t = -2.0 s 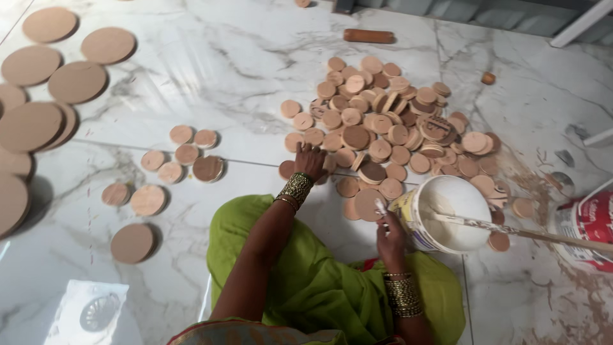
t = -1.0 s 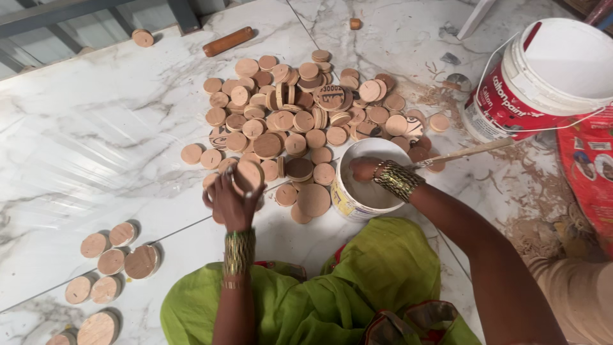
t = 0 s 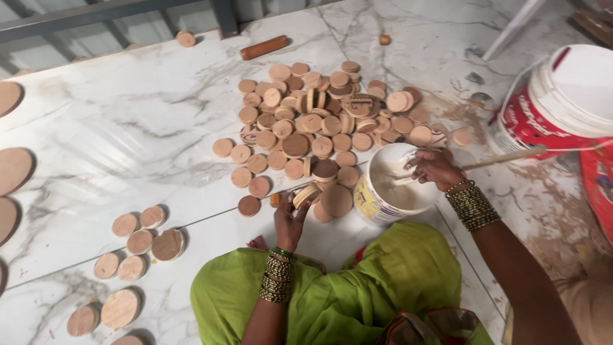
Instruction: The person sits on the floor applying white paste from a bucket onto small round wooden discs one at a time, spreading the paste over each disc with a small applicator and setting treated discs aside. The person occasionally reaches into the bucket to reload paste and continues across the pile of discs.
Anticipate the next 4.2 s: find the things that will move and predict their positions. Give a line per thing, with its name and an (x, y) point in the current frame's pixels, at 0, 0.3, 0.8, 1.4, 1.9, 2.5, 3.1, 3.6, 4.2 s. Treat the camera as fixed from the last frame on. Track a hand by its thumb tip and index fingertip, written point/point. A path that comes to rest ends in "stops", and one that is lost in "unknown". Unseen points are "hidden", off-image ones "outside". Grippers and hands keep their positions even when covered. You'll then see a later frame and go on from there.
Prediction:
small round wooden disc: (306, 196) (313, 192) (311, 185) (302, 187) (301, 185) (295, 191) (293, 191) (299, 186) (297, 185)
left hand: (307, 203)/(299, 195) (313, 200)/(297, 195) (313, 195)/(304, 184) (306, 195)/(296, 185) (305, 196)/(294, 182) (302, 197)/(290, 184) (300, 194)/(289, 183) stops
right hand: (414, 166)/(408, 164) (404, 168)/(396, 162) (338, 199)/(328, 181) (316, 213)/(314, 181) (323, 207)/(319, 182) (310, 220)/(304, 184) (314, 219)/(302, 183) (326, 203)/(317, 170) (324, 200)/(315, 171)

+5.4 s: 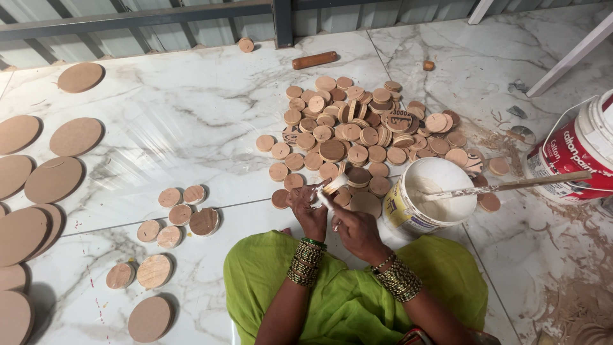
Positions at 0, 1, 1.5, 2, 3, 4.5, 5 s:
small round wooden disc: (333, 186) (328, 187) (329, 187) (317, 186) (329, 197) (342, 190) (336, 189)
left hand: (335, 196)/(327, 181) (334, 192)/(301, 177) (329, 195)/(301, 172) (322, 189)/(307, 180) (327, 202)/(323, 196) (348, 197)/(333, 190) (337, 198)/(326, 187)
right hand: (342, 219)/(328, 190) (354, 208)/(348, 173) (347, 213)/(329, 187) (379, 196)/(372, 194) (407, 206)/(400, 201) (374, 195)/(365, 174) (346, 214)/(332, 193)

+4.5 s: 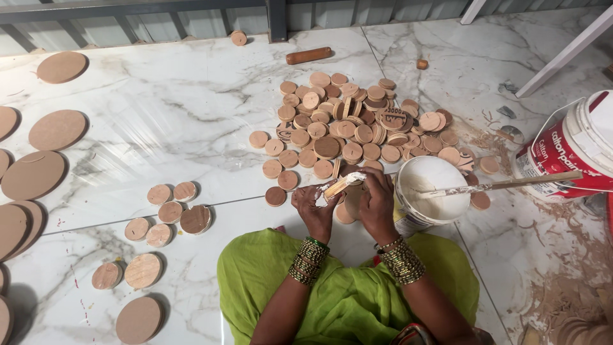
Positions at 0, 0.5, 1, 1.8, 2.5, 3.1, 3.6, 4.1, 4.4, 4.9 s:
small round wooden disc: (336, 188) (330, 186) (331, 186) (332, 187) (331, 185) (329, 184) (323, 186) stops
left hand: (342, 195)/(327, 187) (331, 196)/(320, 185) (337, 192)/(319, 188) (335, 193)/(322, 185) (336, 192)/(321, 187) (335, 190)/(319, 185) (332, 191)/(320, 178) (334, 189)/(298, 170) stops
right hand: (368, 193)/(360, 172) (341, 212)/(327, 191) (356, 194)/(353, 175) (356, 199)/(350, 171) (357, 202)/(354, 172) (357, 202)/(353, 170) (346, 206)/(340, 177) (348, 199)/(341, 175) (337, 206)/(320, 185) (349, 205)/(338, 179)

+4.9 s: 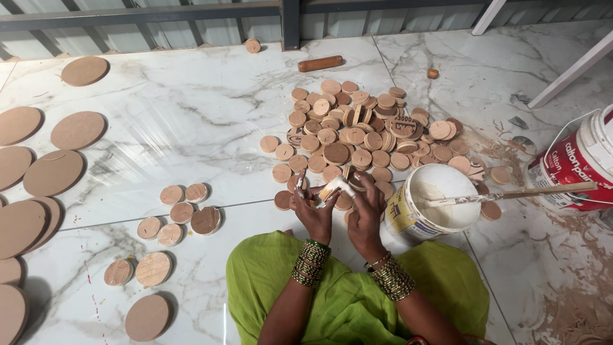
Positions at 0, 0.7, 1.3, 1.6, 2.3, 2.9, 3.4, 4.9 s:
left hand: (339, 194)/(303, 173) (339, 192)/(306, 170) (330, 192)/(325, 182) (332, 193)/(328, 180) (336, 192)/(318, 189) (335, 194)/(320, 193) (340, 196)/(327, 184) (333, 196)/(321, 192)
right hand: (357, 211)/(347, 184) (349, 215)/(332, 192) (357, 199)/(358, 181) (345, 195)/(360, 175) (354, 200)/(361, 179) (351, 213)/(342, 185) (358, 203)/(354, 175) (350, 207)/(348, 179)

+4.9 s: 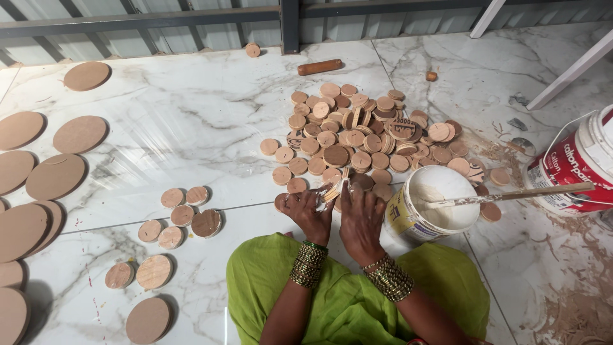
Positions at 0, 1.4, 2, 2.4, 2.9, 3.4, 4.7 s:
left hand: (333, 198)/(320, 195) (337, 199)/(320, 178) (335, 197)/(322, 190) (334, 201)/(328, 191) (337, 196)/(320, 196) stops
right hand: (350, 209)/(348, 181) (351, 192)/(365, 160) (356, 208)/(355, 174) (363, 209)/(359, 180) (357, 200)/(349, 200) (375, 187)/(344, 188) (340, 209)/(350, 172)

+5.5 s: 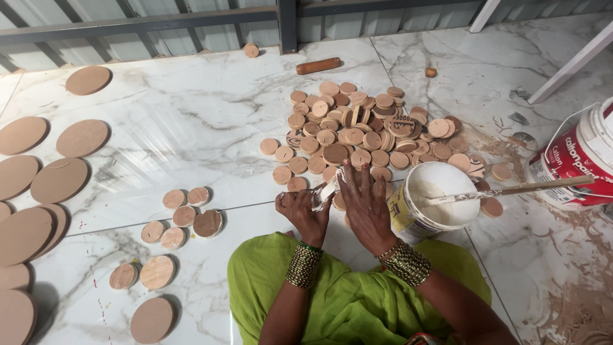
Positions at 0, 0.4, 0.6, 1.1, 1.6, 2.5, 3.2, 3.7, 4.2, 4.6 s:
left hand: (331, 195)/(314, 191) (332, 194)/(315, 192) (333, 194)/(315, 190) (330, 197)/(313, 192) (333, 201)/(317, 193) (334, 197)/(320, 192) (336, 204)/(307, 173) (332, 197)/(309, 178) (330, 200)/(322, 189) (325, 195)/(318, 185)
right hand: (354, 200)/(343, 170) (363, 196)/(353, 175) (355, 198)/(344, 174) (357, 202)/(336, 181) (351, 205)/(331, 187) (360, 204)/(343, 178) (357, 204)/(333, 191) (371, 204)/(352, 182) (357, 200)/(341, 182) (364, 207)/(348, 184)

